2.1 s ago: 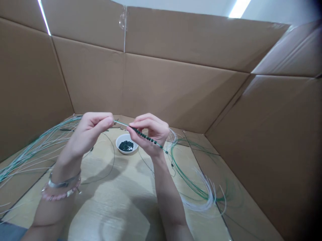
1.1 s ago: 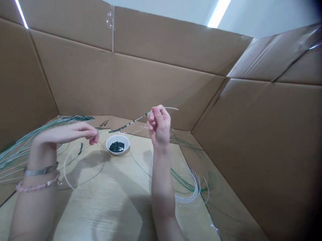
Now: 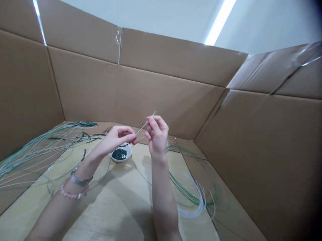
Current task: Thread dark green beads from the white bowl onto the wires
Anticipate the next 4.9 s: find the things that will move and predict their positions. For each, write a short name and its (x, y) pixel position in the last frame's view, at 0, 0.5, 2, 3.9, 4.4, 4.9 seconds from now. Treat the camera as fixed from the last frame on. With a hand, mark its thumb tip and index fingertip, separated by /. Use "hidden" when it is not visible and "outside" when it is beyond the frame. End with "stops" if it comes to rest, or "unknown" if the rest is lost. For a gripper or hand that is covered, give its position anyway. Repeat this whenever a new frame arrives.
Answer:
beaded green and white wire pair: (136, 133) (136, 134) (136, 127) (133, 126) (137, 125) (135, 124)
left hand: (138, 134)/(135, 140) (138, 133)/(135, 139) (135, 129)/(135, 132) (120, 129)/(121, 136) (124, 128)/(125, 136) unknown
right hand: (149, 116)/(148, 119) (164, 113)/(162, 114) (143, 119)/(141, 118) (167, 116)/(158, 113) (160, 114)/(153, 110) (148, 121)/(148, 120)

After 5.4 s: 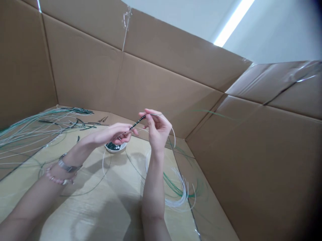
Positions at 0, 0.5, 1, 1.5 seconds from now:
beaded green and white wire pair: (137, 123) (128, 128) (134, 126) (132, 125)
left hand: (132, 127)/(137, 136) (130, 115)/(133, 134) (136, 127)/(132, 139) (133, 126)/(126, 135)
right hand: (148, 114)/(145, 111) (140, 124)/(135, 122) (138, 128)/(135, 126) (136, 123)/(137, 120)

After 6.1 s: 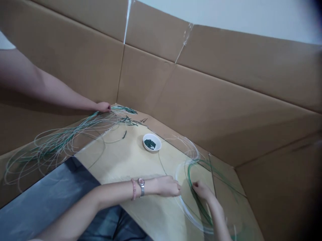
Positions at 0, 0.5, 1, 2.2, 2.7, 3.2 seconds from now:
beaded wire strand: hidden hidden hidden (126, 107) (131, 96) (131, 107)
thin green wire: (193, 185) (192, 185) (217, 178) (213, 175) (211, 177) (210, 177)
left hand: (174, 194)/(173, 192) (176, 192)/(174, 191) (133, 142)/(130, 140) (122, 106)/(124, 106) (127, 93)/(128, 94) (133, 108)/(132, 106)
right hand: (188, 177)/(190, 175) (189, 177)/(191, 175) (213, 174)/(213, 178) (212, 175)/(213, 178) (211, 176)/(212, 179) (210, 176)/(211, 179)

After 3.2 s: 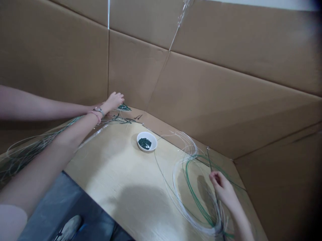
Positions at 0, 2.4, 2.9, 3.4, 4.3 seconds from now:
beaded wire strand: hidden hidden (116, 81) (122, 106) hidden

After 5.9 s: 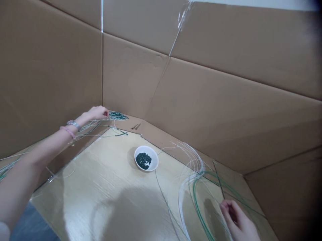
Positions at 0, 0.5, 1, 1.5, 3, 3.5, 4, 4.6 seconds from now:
beaded wire strand: (109, 112) (120, 115) hidden hidden hidden hidden hidden hidden
beaded wire strand: (121, 135) (121, 135) (115, 128) (109, 108) hidden hidden hidden hidden
thin green wire: (221, 204) (220, 204) (219, 204) (215, 201) hidden hidden (218, 217) (177, 221)
left hand: (109, 117)/(107, 115) (119, 117)/(118, 114) (114, 128)/(112, 126) (112, 112)/(111, 108) unknown

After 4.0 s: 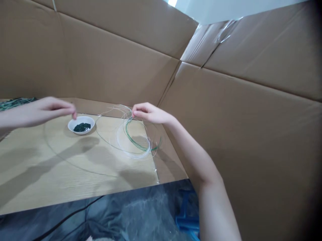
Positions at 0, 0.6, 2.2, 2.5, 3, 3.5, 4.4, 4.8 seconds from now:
thin green wire: (103, 114) (95, 131) (55, 152) (74, 152) (142, 120) (151, 69) (82, 134) (84, 135)
thin white wire: hidden hidden (133, 151) (134, 140) (152, 115) (166, 60) (84, 135) (84, 137)
right hand: (132, 112)/(132, 118) (117, 131)/(117, 128) (134, 153)/(133, 149) (135, 144)/(135, 140) (161, 114)/(161, 116) outside (87, 111)/(78, 111) (92, 110)/(92, 122)

